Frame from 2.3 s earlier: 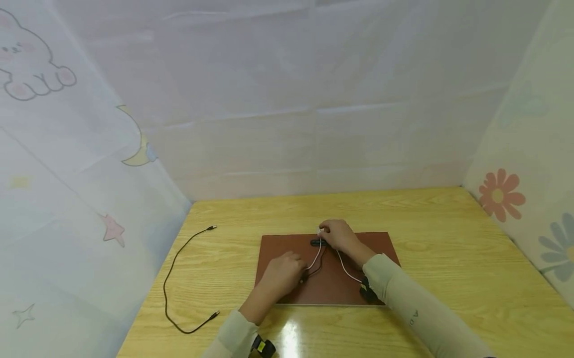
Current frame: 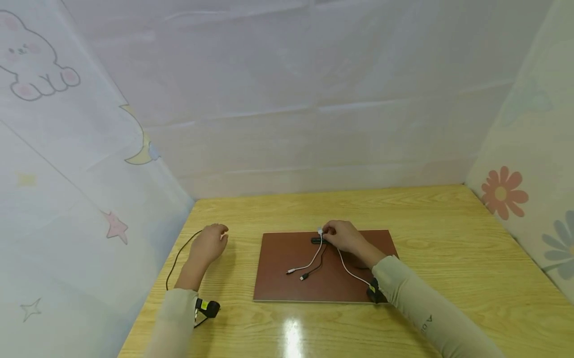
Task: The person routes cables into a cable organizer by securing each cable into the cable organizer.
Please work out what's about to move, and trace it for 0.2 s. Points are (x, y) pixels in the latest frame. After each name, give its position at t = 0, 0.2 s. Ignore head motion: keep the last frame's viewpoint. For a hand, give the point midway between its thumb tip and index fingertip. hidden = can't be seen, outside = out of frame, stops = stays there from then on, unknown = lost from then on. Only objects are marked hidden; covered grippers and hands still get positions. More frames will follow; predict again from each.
left hand: (232, 235) (218, 231)

